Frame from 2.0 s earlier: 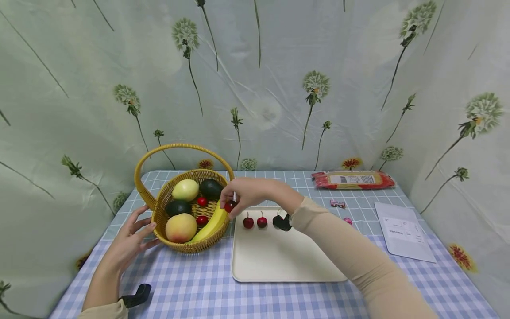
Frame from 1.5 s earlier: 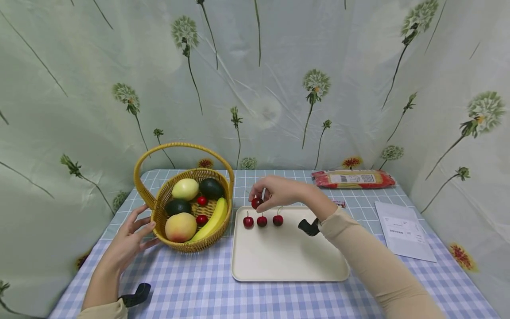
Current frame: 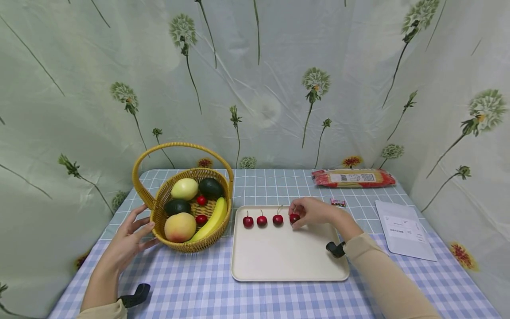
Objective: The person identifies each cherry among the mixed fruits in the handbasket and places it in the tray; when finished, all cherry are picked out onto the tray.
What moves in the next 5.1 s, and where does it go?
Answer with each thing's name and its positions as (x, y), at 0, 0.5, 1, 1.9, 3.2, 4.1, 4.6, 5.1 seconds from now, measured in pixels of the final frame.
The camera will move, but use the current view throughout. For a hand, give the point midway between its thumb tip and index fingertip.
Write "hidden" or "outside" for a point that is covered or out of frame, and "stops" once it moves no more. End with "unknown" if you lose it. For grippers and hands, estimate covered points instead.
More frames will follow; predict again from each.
right hand: (290, 224) (291, 224) (290, 223) (259, 213) (191, 216) (188, 217) (194, 222) (199, 221)

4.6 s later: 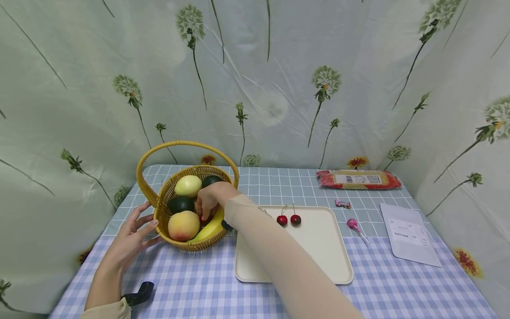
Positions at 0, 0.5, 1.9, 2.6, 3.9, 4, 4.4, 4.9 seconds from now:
red cherry: (205, 219) (204, 219) hidden (204, 204) (312, 211) (313, 213) (311, 220) (308, 220)
right hand: (198, 221) (203, 221) (200, 217) (202, 208) (310, 214) (311, 216) (308, 224) (306, 223)

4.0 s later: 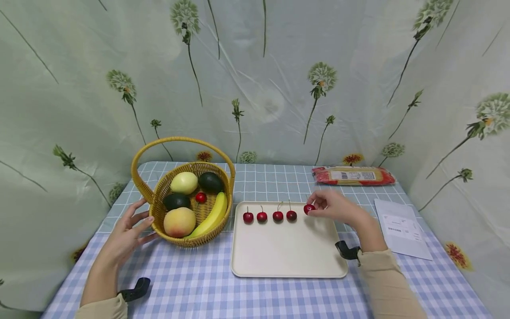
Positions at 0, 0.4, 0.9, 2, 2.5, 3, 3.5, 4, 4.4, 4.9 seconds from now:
right hand: (306, 212) (304, 220) (302, 219) (298, 210) (277, 207) (243, 213) (226, 213) (201, 205) (193, 204) (190, 203)

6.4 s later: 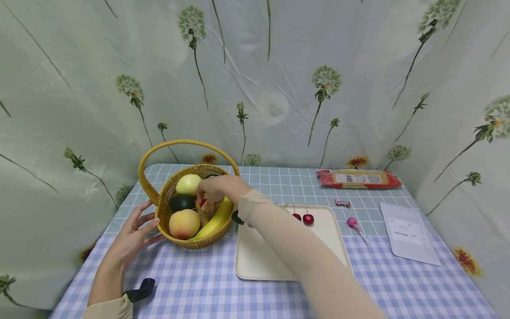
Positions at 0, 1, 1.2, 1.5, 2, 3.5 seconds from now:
bright red cherry: (203, 203) (224, 196) (243, 196) (278, 196) (318, 204) (326, 221)
right hand: (198, 209) (218, 204) (237, 204) (269, 203) (310, 209) (318, 224)

